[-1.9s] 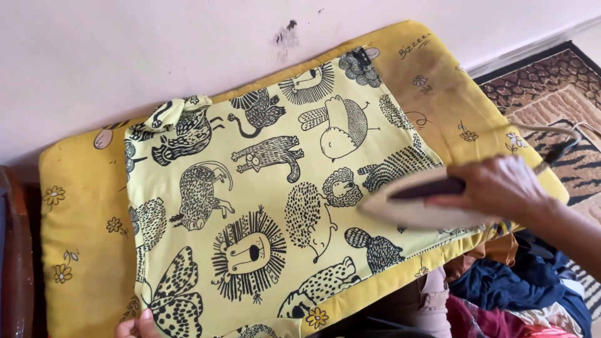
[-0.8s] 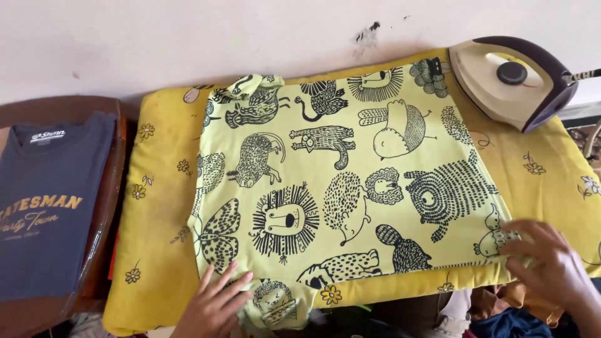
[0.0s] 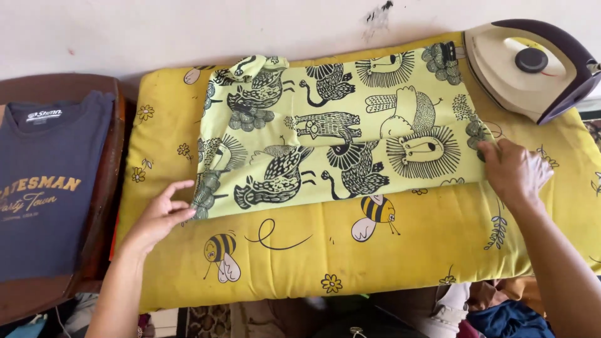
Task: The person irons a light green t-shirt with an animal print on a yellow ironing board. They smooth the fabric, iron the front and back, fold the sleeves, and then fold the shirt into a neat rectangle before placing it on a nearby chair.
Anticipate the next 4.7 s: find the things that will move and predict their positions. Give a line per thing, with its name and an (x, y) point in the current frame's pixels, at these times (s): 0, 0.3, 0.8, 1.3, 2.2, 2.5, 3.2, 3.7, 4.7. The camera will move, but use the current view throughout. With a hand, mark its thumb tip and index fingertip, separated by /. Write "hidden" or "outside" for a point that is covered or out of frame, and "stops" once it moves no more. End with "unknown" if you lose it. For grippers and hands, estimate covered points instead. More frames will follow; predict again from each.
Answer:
light green animal-print t-shirt: (338, 131) (340, 131) (341, 127) (338, 137) (319, 140) (323, 139) (331, 133) (328, 145) (345, 136)
cream and purple clothes iron: (531, 69) (531, 69) (531, 69) (531, 69) (365, 190) (270, 206) (285, 203) (498, 141) (506, 75)
left hand: (197, 212)/(194, 182) (199, 213)/(192, 188) (260, 206)/(242, 172) (199, 218)/(183, 212) (187, 218)/(170, 215) (185, 222)/(161, 216) (188, 223)/(163, 217) (190, 223)/(169, 218) (208, 154)/(230, 155)
right hand: (479, 140)/(490, 159) (481, 148)/(493, 165) (406, 167)/(424, 130) (544, 68)/(577, 38) (357, 188)/(381, 168) (258, 207)/(280, 183) (261, 199)/(289, 174) (486, 103)/(541, 122) (274, 141)/(268, 126)

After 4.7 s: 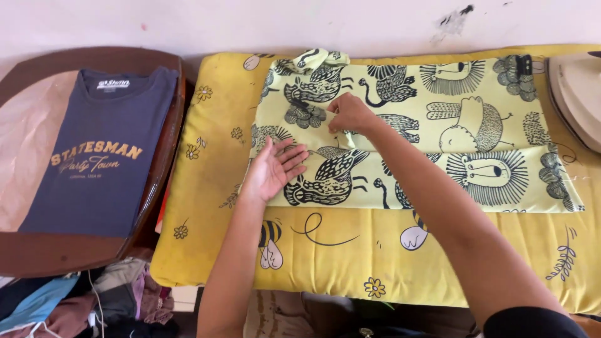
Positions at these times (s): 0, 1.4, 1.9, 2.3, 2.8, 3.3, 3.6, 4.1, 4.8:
light green animal-print t-shirt: (408, 136) (386, 144) (400, 167) (399, 169) (405, 165) (415, 162) (413, 163) (406, 164) (406, 173)
cream and purple clothes iron: (580, 99) (580, 99) (580, 99) (580, 99) (580, 99) (580, 99) (580, 99) (580, 99) (513, 125)
left hand: (272, 138)/(291, 142) (315, 78)/(285, 41) (292, 136)/(301, 124) (289, 149)/(294, 142) (256, 120)/(264, 110) (258, 114)/(266, 116) (263, 113)/(268, 113) (300, 127)/(292, 106) (267, 115)/(262, 108)
right hand: (329, 133)/(325, 119) (507, 69)/(492, 57) (559, 123)/(545, 114) (568, 145)/(553, 132) (422, 125)/(411, 116) (327, 184)/(316, 176) (344, 196)/(333, 189) (523, 103)/(561, 74) (483, 125)/(510, 114)

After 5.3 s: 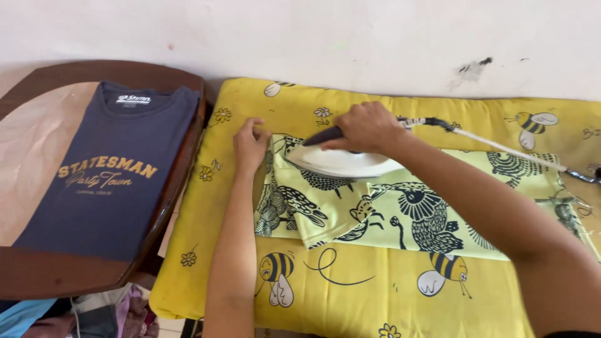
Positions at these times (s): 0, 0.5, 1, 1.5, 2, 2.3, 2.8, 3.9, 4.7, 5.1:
light green animal-print t-shirt: (408, 199) (410, 198) (407, 197) (420, 196) (411, 195) (416, 193) (414, 192) (331, 187) (333, 185) (324, 192)
cream and purple clothes iron: (347, 155) (332, 138) (554, 150) outside stops
left hand: (267, 133)/(263, 124) (258, 115)/(261, 109) (314, 158)/(305, 129) (302, 185)/(320, 161) (291, 159)/(289, 161) (286, 167)/(276, 130) (329, 177)/(314, 154) (275, 149)/(277, 147) (314, 172)/(298, 152) (272, 221)/(255, 226)
right hand: (329, 153)/(349, 136) (304, 133)/(326, 117) (511, 139)/(545, 141) (514, 133)/(530, 107) (354, 156)/(349, 154) (342, 149)/(347, 129) (451, 163)/(462, 154) (317, 140)/(318, 130) (365, 150)/(380, 131) (280, 145)/(281, 135)

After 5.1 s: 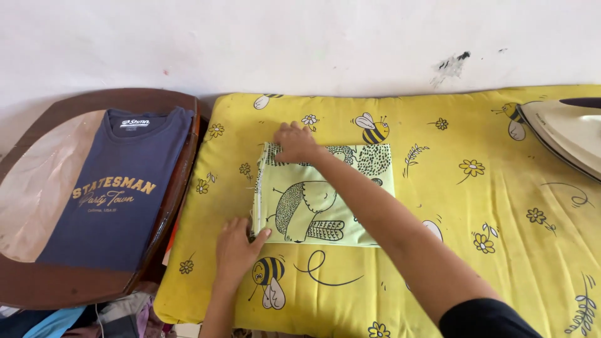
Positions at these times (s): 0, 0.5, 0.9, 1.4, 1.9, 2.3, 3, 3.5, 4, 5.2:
light green animal-print t-shirt: (319, 197) (364, 183) (445, 227) (435, 211) (431, 226) (426, 219) (430, 219) (436, 216) (425, 212) (454, 177)
cream and purple clothes iron: (568, 131) (568, 131) (568, 131) outside (466, 195) (422, 144) (471, 178) (597, 136) stops
left hand: (268, 228)/(254, 234) (267, 207)/(240, 171) (382, 149)/(373, 124) (372, 242)/(359, 246) (376, 275)/(370, 286) (372, 282)/(366, 289) (370, 283)/(369, 293) (388, 210)/(378, 212) (360, 148)/(356, 145) (350, 162)/(358, 163)
right hand: (275, 155)/(276, 145) (463, 167)/(462, 139) (499, 156)/(501, 145) (589, 113)/outside (455, 182)/(491, 176) (397, 138)/(426, 120) (447, 171)/(478, 166) (512, 118)/(525, 111) (355, 177)/(376, 165) (471, 244)/(471, 240)

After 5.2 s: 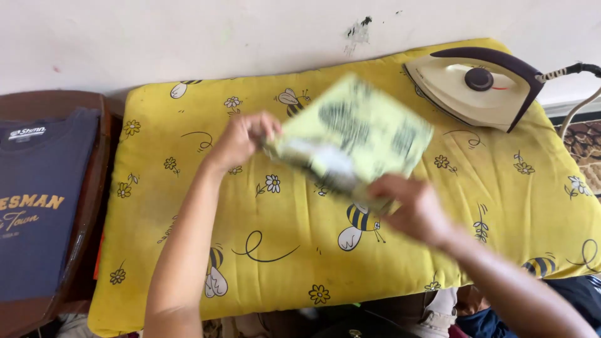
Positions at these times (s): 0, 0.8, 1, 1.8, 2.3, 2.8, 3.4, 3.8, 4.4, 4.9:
light green animal-print t-shirt: (349, 143) (354, 176) (349, 184) (341, 161) (343, 159) (333, 166) (334, 176) (331, 167) (336, 165) (335, 164)
cream and purple clothes iron: (476, 86) (476, 86) (476, 86) (476, 86) (476, 86) (380, 121) (322, 129) (344, 214) (394, 98) (466, 91)
left hand: (265, 143)/(269, 144) (339, 254)/(347, 249) (283, 243)/(297, 234) (285, 107)/(276, 99) (309, 230)/(297, 226) (298, 226)/(293, 231) (293, 234)/(278, 223) (272, 235)/(247, 216) (357, 248)/(341, 209) (291, 164)/(285, 159)
right hand: (377, 202)/(374, 199) (279, 196)/(280, 188) (334, 145)/(334, 132) (356, 99)/(369, 91) (440, 117)/(472, 70) (360, 106)/(397, 99) (303, 122)/(332, 102) (330, 219)/(349, 187) (370, 83)/(411, 84) (420, 67)/(455, 51)

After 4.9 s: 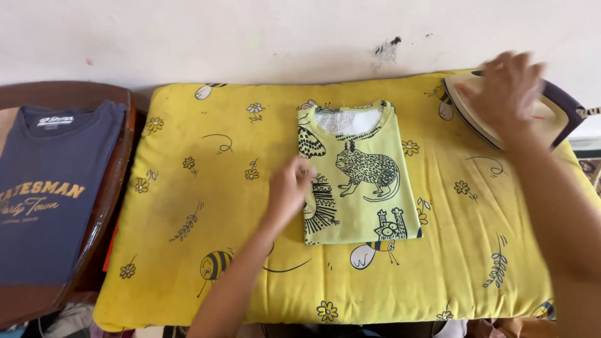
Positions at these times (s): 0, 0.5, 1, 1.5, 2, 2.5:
light green animal-print t-shirt: (359, 174) (344, 168) outside (46, 207) (49, 184) (20, 200)
left hand: (315, 169)/(308, 164) (288, 120)/(276, 117) outside outside outside outside
right hand: (453, 84)/(490, 72) (373, 101)/(379, 75) outside (69, 153)/(68, 128) (75, 135)/(84, 110) (23, 276)/(27, 269)

